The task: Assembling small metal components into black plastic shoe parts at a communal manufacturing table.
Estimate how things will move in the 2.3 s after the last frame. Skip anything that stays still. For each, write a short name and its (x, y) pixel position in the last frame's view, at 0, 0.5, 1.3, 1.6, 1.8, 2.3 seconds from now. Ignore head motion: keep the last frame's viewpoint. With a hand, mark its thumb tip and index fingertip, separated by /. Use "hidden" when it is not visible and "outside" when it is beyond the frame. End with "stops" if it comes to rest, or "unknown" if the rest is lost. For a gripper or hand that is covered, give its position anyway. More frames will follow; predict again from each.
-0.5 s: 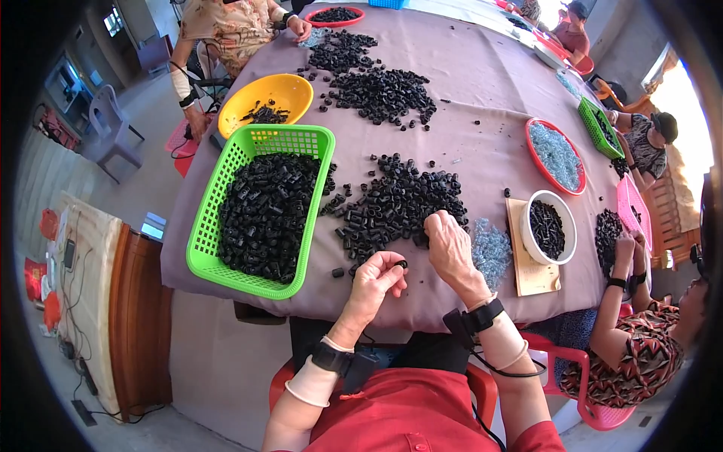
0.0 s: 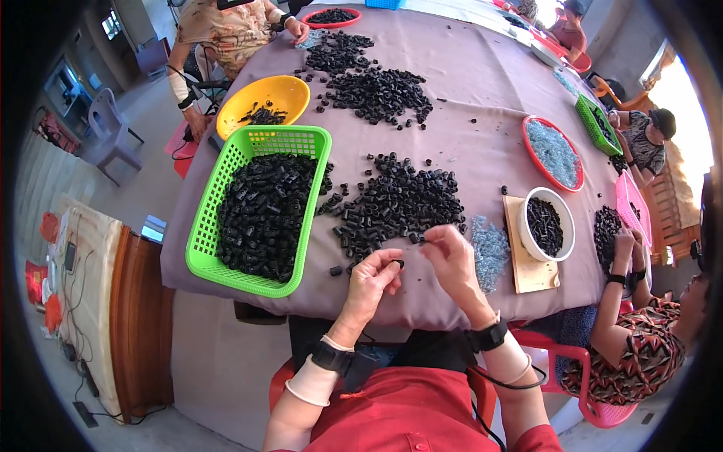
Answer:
right hand: (430, 246)/(430, 237) (412, 273)/(412, 266) (404, 277)/(410, 269) (403, 277)/(403, 260) (406, 272)/(401, 258) (411, 273)/(406, 266)

